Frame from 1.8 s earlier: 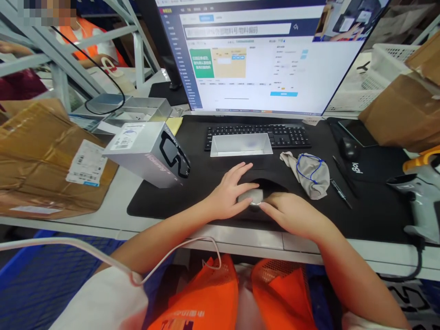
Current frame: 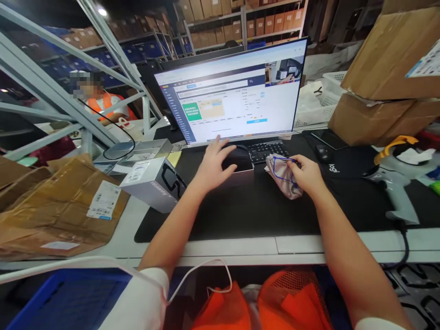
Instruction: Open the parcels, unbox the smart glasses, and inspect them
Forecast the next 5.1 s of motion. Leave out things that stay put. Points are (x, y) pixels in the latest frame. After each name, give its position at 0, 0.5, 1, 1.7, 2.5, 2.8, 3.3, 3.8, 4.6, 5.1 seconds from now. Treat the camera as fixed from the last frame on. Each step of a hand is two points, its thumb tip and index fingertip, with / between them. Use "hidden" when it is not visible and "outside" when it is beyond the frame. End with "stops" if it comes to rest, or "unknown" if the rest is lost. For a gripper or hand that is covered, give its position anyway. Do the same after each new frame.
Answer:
grey pouch with blue drawstring: (284, 176) (249, 186) (255, 188) (263, 179) (277, 176) (263, 174) (232, 167) (224, 168) (223, 172) (213, 178)
white protective sleeve: hidden hidden hidden hidden (301, 165) (304, 165) (302, 162) (300, 166) (298, 167) (284, 185)
left hand: (235, 167)/(235, 149) (253, 184)/(251, 175) (251, 186)/(245, 188) (253, 190)/(256, 192) (260, 188)/(268, 174) (247, 182)/(250, 186) (225, 162)/(221, 158) (218, 167)/(216, 138) (215, 158)/(216, 141) (198, 148)/(203, 148)
right hand: (289, 164)/(285, 163) (266, 183)/(261, 171) (270, 183)/(270, 188) (261, 183)/(258, 175) (299, 154)/(297, 154) (320, 149)/(318, 153) (330, 150)/(330, 153) (327, 150)/(327, 153) (323, 152)/(324, 155) (293, 158)/(296, 163)

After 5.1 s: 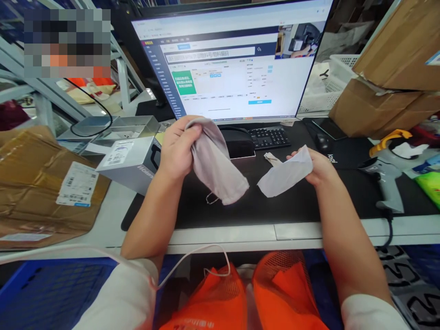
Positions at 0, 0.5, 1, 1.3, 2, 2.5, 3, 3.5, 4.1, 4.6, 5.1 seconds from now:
grey pouch with blue drawstring: (216, 165) (246, 193) (237, 214) (237, 214) (237, 214) (237, 214) (237, 214) (238, 162) (253, 138) (251, 133) (251, 133)
white protective sleeve: (285, 174) (284, 173) (288, 181) (284, 183) (283, 182) (285, 180) (285, 180) (283, 180) (286, 181) (289, 180) (267, 164)
small clear lens insert frame: (212, 197) (212, 197) (221, 186) (223, 185) (237, 131) hidden hidden hidden hidden hidden hidden
left hand: (198, 126)/(204, 128) (231, 184)/(234, 180) (219, 187)/(218, 184) (221, 193)/(216, 189) (232, 129)/(225, 140) (240, 134)/(231, 144) (245, 140)/(241, 139) (225, 158)/(230, 161) (251, 136)/(249, 142) (284, 184)/(277, 171) (262, 180)/(256, 156)
right hand: (298, 146)/(300, 152) (301, 157)/(297, 154) (299, 155)/(296, 157) (290, 156)/(289, 158) (292, 154)/(288, 157) (295, 154)/(291, 156) (296, 153)/(293, 156) (286, 158)/(283, 160) (299, 153)/(296, 155) (301, 165)/(298, 165) (296, 156)/(291, 153)

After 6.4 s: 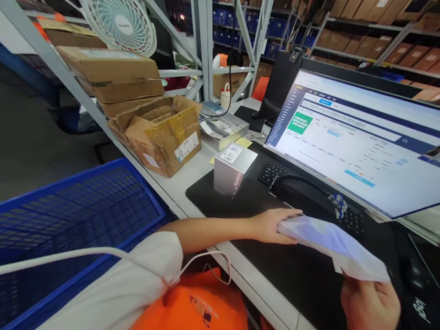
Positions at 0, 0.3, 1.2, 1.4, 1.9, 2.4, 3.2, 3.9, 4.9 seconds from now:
white protective sleeve: (333, 244) (345, 238) (324, 177) (326, 182) (330, 184) (326, 184) stops
glasses with blue mirrored lens: hidden hidden (374, 261) (371, 262) (367, 258) (370, 253) (353, 215) (358, 259) (351, 219)
light grey cleaning cloth: (346, 247) (346, 247) (346, 247) (346, 247) (346, 247) (346, 247) (346, 247) (346, 247) (352, 257)
left hand: (294, 249)/(303, 213) (294, 230)/(296, 226) (305, 182)/(293, 186) (302, 182)/(299, 184) (321, 187)/(313, 178) (351, 268)/(350, 245) (350, 201)/(340, 207) (348, 228)/(340, 252) (346, 225)/(347, 204)
right hand: (351, 267)/(353, 257) (368, 264)/(368, 260) (438, 305)/(424, 290) (429, 303)/(415, 288) (417, 296)/(412, 283) (386, 272)/(374, 261) (426, 306)/(386, 276) (415, 287)/(385, 271) (366, 249)/(355, 237)

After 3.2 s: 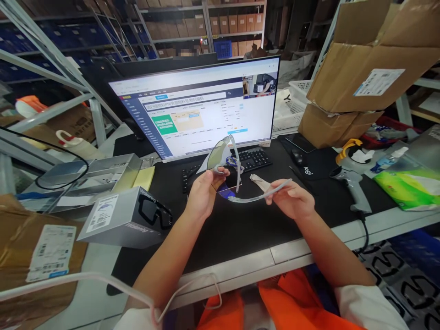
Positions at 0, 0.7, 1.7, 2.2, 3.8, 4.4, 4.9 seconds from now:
glasses with blue mirrored lens: (228, 172) (259, 190) (231, 175) (236, 197) (214, 191) (212, 184) (217, 182)
light grey cleaning cloth: (261, 183) (261, 183) (265, 186) (262, 170) (227, 181) (227, 183) (238, 170)
left hand: (213, 169)/(224, 171) (240, 178)/(250, 196) (229, 183)/(224, 166) (220, 199)/(229, 180) (208, 195)/(207, 178) (207, 191)/(205, 178) (205, 193)/(205, 177)
right hand: (283, 188)/(269, 187) (282, 178)/(274, 181) (264, 176)/(260, 171) (267, 158)/(267, 164) (238, 201)/(234, 199) (235, 199)/(232, 198) (250, 182)/(249, 182)

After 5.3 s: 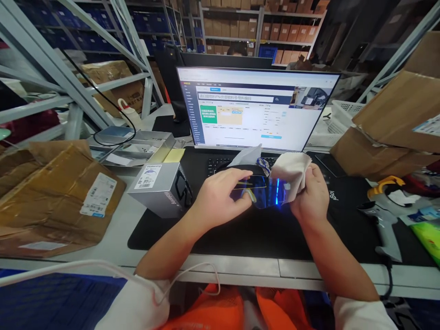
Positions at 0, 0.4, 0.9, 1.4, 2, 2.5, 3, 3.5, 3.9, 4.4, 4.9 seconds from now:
glasses with blue mirrored lens: (261, 191) (250, 191) (258, 194) (258, 191) (260, 194) (258, 194) (258, 194) (198, 156) (254, 186) (253, 185) (257, 179)
light grey cleaning cloth: (291, 173) (271, 182) (297, 177) (299, 175) (299, 177) (297, 176) (297, 176) (305, 172) (271, 204) (258, 207) (278, 182)
left hand: (244, 190)/(252, 176) (241, 189)/(251, 175) (239, 191)/(252, 177) (238, 187)/(251, 173) (239, 189)/(253, 174) (240, 189)/(255, 174) (239, 191)/(253, 175) (207, 162)/(204, 145) (259, 195)/(247, 173) (260, 188)/(256, 172) (256, 185)/(253, 169)
right hand: (309, 164)/(301, 170) (276, 202)/(272, 203) (316, 181)/(307, 183) (320, 177)/(311, 179) (319, 175)/(310, 179) (316, 175)/(309, 179) (318, 175)/(310, 178) (323, 164)/(317, 170) (280, 186)/(270, 185) (275, 186)/(266, 173) (285, 178)/(274, 166)

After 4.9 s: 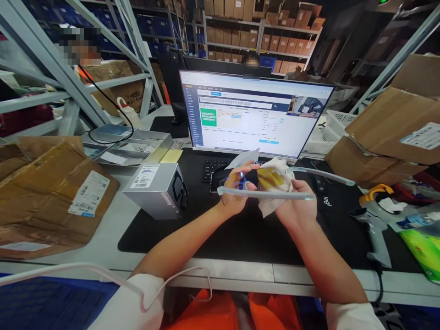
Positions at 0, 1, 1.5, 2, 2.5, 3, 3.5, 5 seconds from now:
glasses with blue mirrored lens: (254, 182) (243, 182) (245, 185) (243, 184) (244, 175) (241, 180) (237, 179) (243, 183)
light grey cleaning cloth: (274, 185) (313, 173) (330, 169) (323, 170) (262, 197) (260, 206) (256, 204) hidden
left hand: (254, 187)/(251, 171) (250, 185)/(241, 166) (246, 189)/(248, 170) (240, 185)/(249, 170) (247, 182)/(239, 165) (246, 183)/(237, 167) (244, 184)/(235, 167) (243, 180)/(250, 171)
right hand: (282, 182)/(271, 169) (340, 175)/(343, 160) (359, 174)/(369, 159) (354, 173)/(370, 169) (286, 182)/(278, 172) (279, 187)/(269, 178) (270, 188)/(261, 184) unknown

